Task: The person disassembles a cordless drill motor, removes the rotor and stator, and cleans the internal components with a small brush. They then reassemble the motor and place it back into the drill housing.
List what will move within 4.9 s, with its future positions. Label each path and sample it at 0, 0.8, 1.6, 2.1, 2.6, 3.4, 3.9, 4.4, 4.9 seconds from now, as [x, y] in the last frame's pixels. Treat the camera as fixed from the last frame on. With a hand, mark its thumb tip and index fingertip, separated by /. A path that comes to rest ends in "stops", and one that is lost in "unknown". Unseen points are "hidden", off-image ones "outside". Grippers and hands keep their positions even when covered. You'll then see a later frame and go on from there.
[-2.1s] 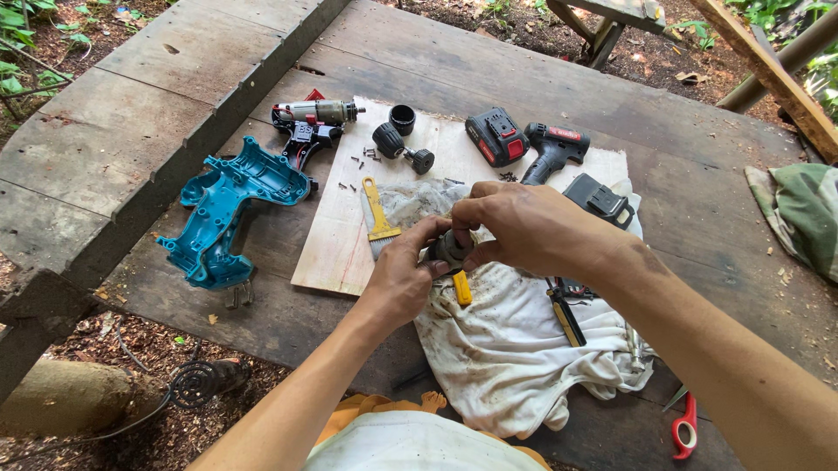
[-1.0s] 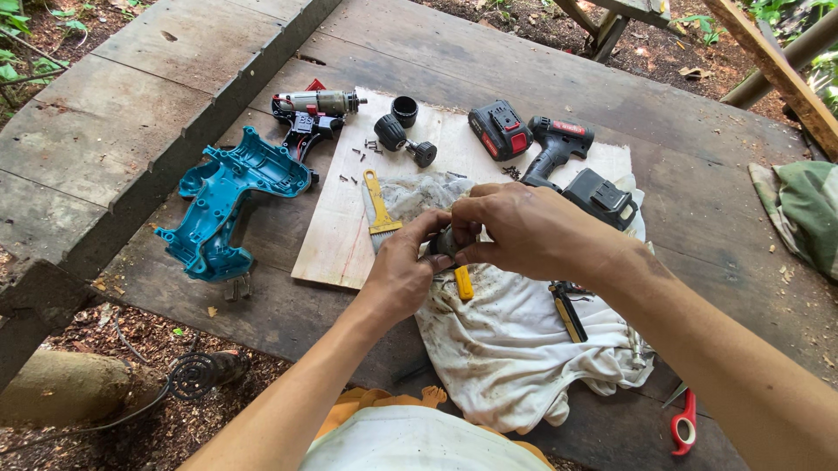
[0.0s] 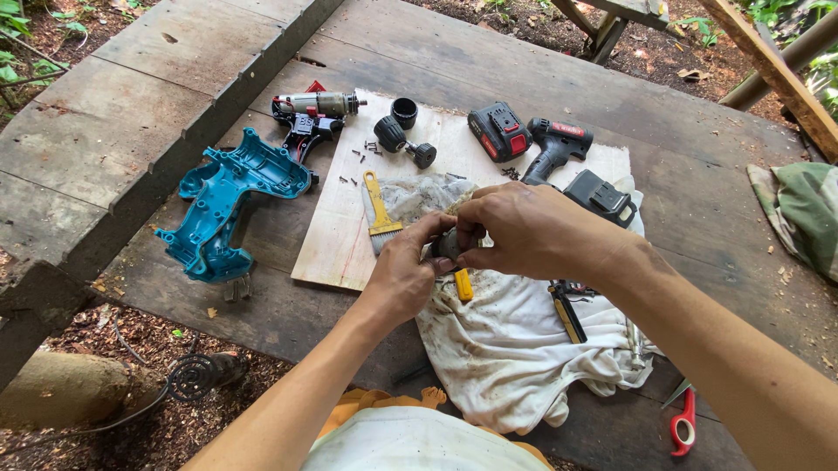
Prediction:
left hand: [451, 259]/[461, 227] [453, 257]/[464, 232] [453, 256]/[457, 229] [440, 249]/[454, 224] [437, 252]/[448, 219] [444, 252]/[454, 226] [441, 244]/[456, 220] [458, 256]/[447, 217] [459, 261]/[450, 222]
right hand: [455, 265]/[470, 244] [456, 266]/[473, 247] [441, 248]/[447, 235] [465, 234]/[463, 233] [465, 244]/[458, 227] [466, 248]/[465, 233] [470, 245]/[466, 230] [464, 246]/[461, 231] [466, 249]/[450, 233]

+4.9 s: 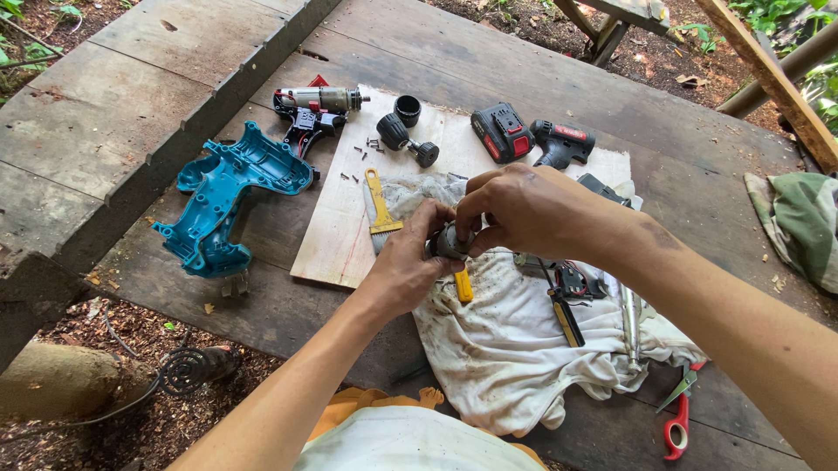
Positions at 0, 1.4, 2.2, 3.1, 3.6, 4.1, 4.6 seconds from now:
black cylindrical gearbox with metal end plate: [446, 242] [447, 235] [436, 225] [449, 238] [442, 235] [446, 241] [451, 241]
left hand: [464, 263]/[456, 224] [456, 255]/[442, 219] [450, 253]/[436, 208] [457, 269]/[448, 219] [455, 265]/[442, 215] [457, 272]/[445, 222] [456, 272]/[448, 219]
right hand: [474, 252]/[458, 236] [479, 233]/[469, 216] [509, 295]/[505, 289] [520, 284]/[540, 276] [568, 260]/[529, 261] [503, 304]/[490, 260] [544, 271]/[542, 236]

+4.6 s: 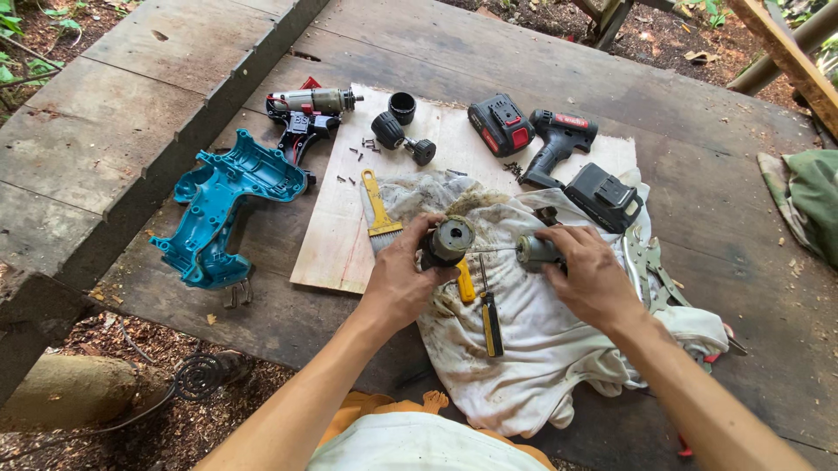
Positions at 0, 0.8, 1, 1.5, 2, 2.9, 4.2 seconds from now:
black cylindrical gearbox with metal end plate: [448, 242] [453, 249] [463, 257] [454, 251] [441, 241] [438, 239] [450, 231]
silver motor with wired trigger switch: [541, 251] [584, 220] [593, 227] [610, 230] [608, 231] [611, 242] [581, 250]
left hand: [454, 272]/[444, 220] [459, 279]/[456, 229] [464, 287]/[466, 239] [458, 282]/[455, 234] [454, 270]/[442, 223] [450, 268]/[440, 220] [461, 260]/[443, 213]
right hand: [545, 267]/[542, 232] [569, 240]/[576, 206] [578, 244]/[581, 212] [586, 250]/[598, 215] [632, 231]/[595, 210] [641, 235]/[597, 231] [557, 280]/[567, 232]

